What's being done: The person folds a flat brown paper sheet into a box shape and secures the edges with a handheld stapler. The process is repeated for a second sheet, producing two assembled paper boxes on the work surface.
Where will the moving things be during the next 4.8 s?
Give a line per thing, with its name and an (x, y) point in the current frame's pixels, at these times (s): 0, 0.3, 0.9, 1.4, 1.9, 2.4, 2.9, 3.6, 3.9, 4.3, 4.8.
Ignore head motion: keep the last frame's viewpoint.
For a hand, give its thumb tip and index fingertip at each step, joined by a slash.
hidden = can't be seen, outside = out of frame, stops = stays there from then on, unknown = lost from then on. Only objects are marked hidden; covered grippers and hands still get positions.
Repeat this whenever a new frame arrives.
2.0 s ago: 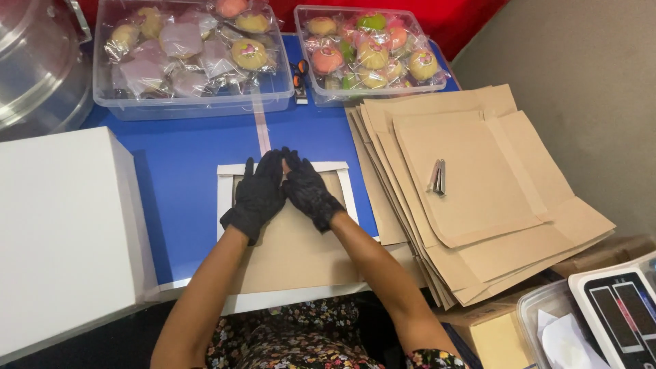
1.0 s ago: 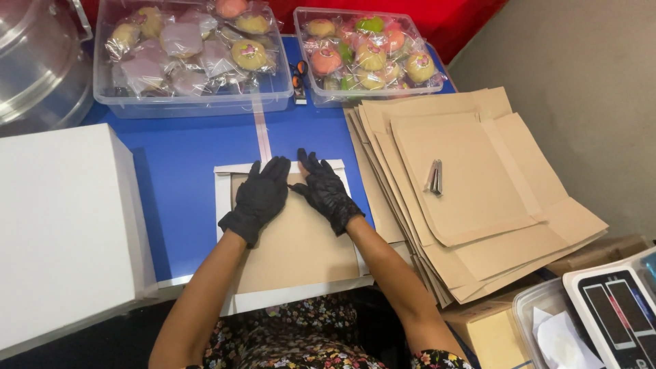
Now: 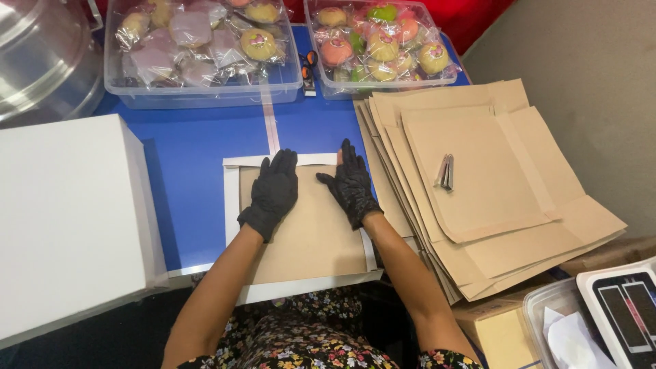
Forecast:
brown and white paper box: (297, 225) (297, 225) (301, 221) (301, 221) (302, 225) (298, 232) (297, 228) (300, 224) (298, 220) (292, 218) (283, 229)
left hand: (294, 177)/(297, 155) (295, 176)/(296, 154) (298, 177)/(293, 156) (293, 175)/(285, 155) (255, 166)/(255, 147) (254, 177)/(237, 171) (242, 170)/(233, 156) (245, 168)/(233, 149) (236, 167)/(226, 149) (284, 144)/(286, 131) (307, 131)/(306, 125)
right hand: (317, 172)/(338, 144) (309, 178)/(312, 147) (301, 167)/(295, 147) (296, 176)/(287, 155) (289, 174)/(277, 156) (321, 161)/(312, 137) (320, 176)/(340, 128) (341, 160)/(354, 142) (346, 157)/(351, 138) (335, 150)/(341, 126) (305, 146)/(317, 129)

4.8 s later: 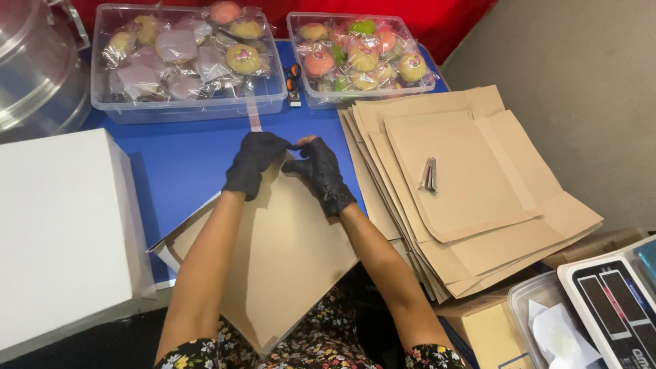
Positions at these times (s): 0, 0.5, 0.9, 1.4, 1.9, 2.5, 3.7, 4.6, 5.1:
brown and white paper box: (266, 242) (291, 209) (286, 219) (284, 236) (283, 229) (289, 231) (294, 235) stops
small metal stapler: (429, 175) (429, 175) (429, 175) (429, 175) (429, 175) (429, 175) (429, 175) (425, 179) (370, 154)
left hand: (288, 145)/(287, 139) (223, 147)/(218, 143) (218, 160)/(214, 156) (214, 166)/(210, 164) (215, 159)/(208, 156) (221, 161)/(214, 161) (231, 169)/(227, 167) (227, 171)/(221, 170) (226, 172)/(222, 170)
right hand: (286, 160)/(296, 142) (334, 169)/(342, 155) (325, 161)/(330, 132) (330, 168)/(331, 154) (323, 165)/(331, 149) (332, 171)/(334, 158) (217, 198)/(223, 180) (404, 185)/(428, 191) (369, 167)/(371, 158)

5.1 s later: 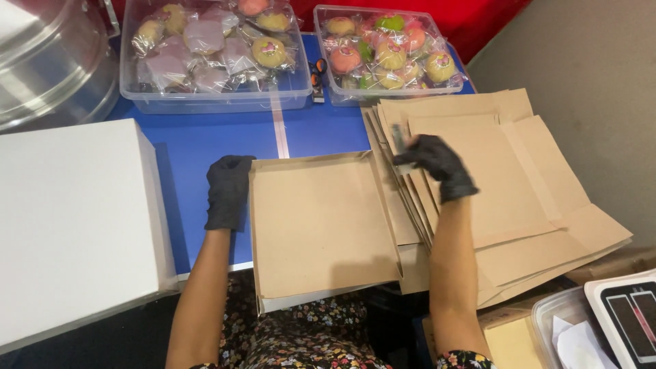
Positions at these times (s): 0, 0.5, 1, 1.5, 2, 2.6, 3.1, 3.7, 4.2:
small metal stapler: (401, 149) (264, 175) (262, 181) (270, 189) (282, 149) (262, 151) (258, 151) stops
left hand: (253, 160)/(248, 158) (255, 161)/(249, 158) (256, 162)/(249, 161) (251, 161)/(244, 159) (245, 168)/(234, 151) (251, 166)/(240, 154) (263, 178)/(240, 146) (263, 168)/(249, 148) (263, 167)/(253, 157)
right hand: (398, 162)/(399, 153) (265, 206)/(272, 195) (261, 210)/(265, 203) (273, 194)/(273, 191) (266, 158)/(271, 142) (246, 166)/(247, 155) (247, 160)/(246, 157) (255, 171)/(252, 162) (256, 156)/(253, 161)

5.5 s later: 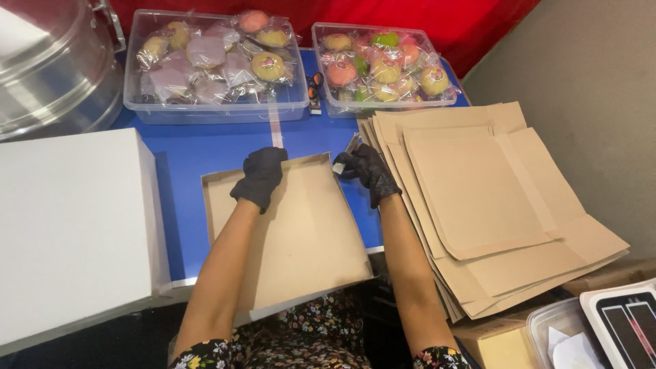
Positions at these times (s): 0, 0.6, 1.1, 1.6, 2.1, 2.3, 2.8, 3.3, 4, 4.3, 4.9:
brown and white paper box: (284, 232) (266, 242) (268, 240) stops
small metal stapler: (347, 153) (349, 155) (336, 144) (339, 146) (339, 142) (334, 146) stops
left hand: (283, 159)/(281, 152) (322, 166)/(325, 151) (319, 164)/(318, 142) (318, 166)/(315, 146) (321, 166)/(315, 151) (321, 165)/(314, 151) (320, 164)/(313, 150) (332, 166)/(312, 130) (334, 164)/(320, 140) (333, 166)/(320, 150) (332, 165)/(319, 156)
right hand: (336, 157)/(342, 154) (339, 158)/(334, 153) (325, 148)/(337, 135) (324, 152)/(330, 142) (326, 152)/(327, 138) (320, 160)/(321, 144) (321, 160)/(319, 149) (324, 155)/(320, 149) (324, 157)/(321, 149) stops

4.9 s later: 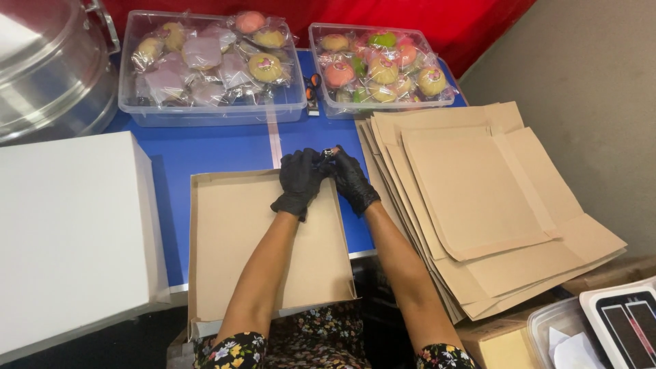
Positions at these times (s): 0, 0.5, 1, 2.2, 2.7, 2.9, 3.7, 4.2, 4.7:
brown and white paper box: (269, 241) (266, 243) (279, 242) (285, 242) (284, 250) (283, 254) (286, 234) (319, 228) (323, 234)
small metal stapler: (329, 154) (330, 155) (361, 140) (341, 161) (335, 164) (333, 165) (343, 155) (392, 140) (371, 150)
left hand: (329, 168)/(316, 159) (322, 172)/(311, 139) (313, 155)/(314, 146) (322, 158)/(326, 138) (310, 159)/(318, 150) (311, 167)/(315, 155) (285, 140)/(289, 136) (252, 163)/(249, 157) (249, 170)/(241, 175)
right hand: (320, 165)/(320, 157) (323, 165)/(321, 153) (344, 148)/(356, 137) (333, 163)/(340, 162) (326, 166)/(333, 162) (323, 167)/(331, 164) (332, 156)/(338, 151) (373, 141)/(383, 139) (352, 156)/(357, 155)

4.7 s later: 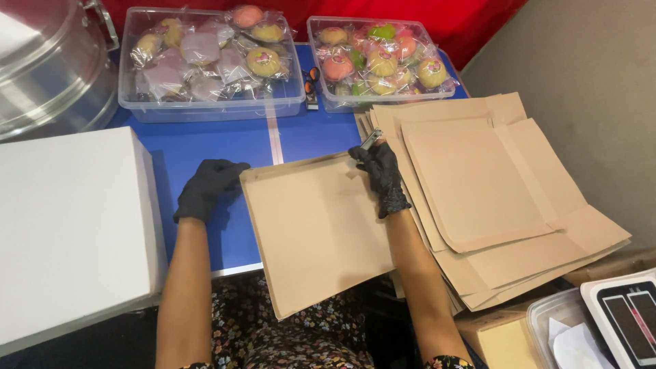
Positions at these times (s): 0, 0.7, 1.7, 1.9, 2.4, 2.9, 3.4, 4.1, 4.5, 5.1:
brown and white paper box: (321, 230) (331, 227) (332, 225) (332, 226) (334, 225) (334, 223) (337, 225) (337, 225) (336, 227) (337, 231)
small metal stapler: (368, 145) (266, 182) (264, 187) (261, 187) (273, 181) (268, 189) (268, 184) (269, 151) (261, 155) (261, 157)
left hand: (247, 166)/(239, 172) (252, 161)/(246, 163) (254, 165)/(249, 166) (251, 167)/(246, 166) (252, 163)/(246, 166) (252, 163)/(247, 166) (255, 164)/(250, 166) (252, 164)/(247, 161) (250, 166)/(235, 149) (265, 176)/(250, 150)
right hand: (349, 151)/(354, 149) (249, 185)/(253, 178) (257, 187)/(250, 172) (257, 186)/(249, 173) (266, 182)/(262, 175) (258, 187)/(257, 182) (252, 187)/(253, 177) (256, 157)/(257, 150) (249, 149)/(245, 158) (255, 155)/(253, 163)

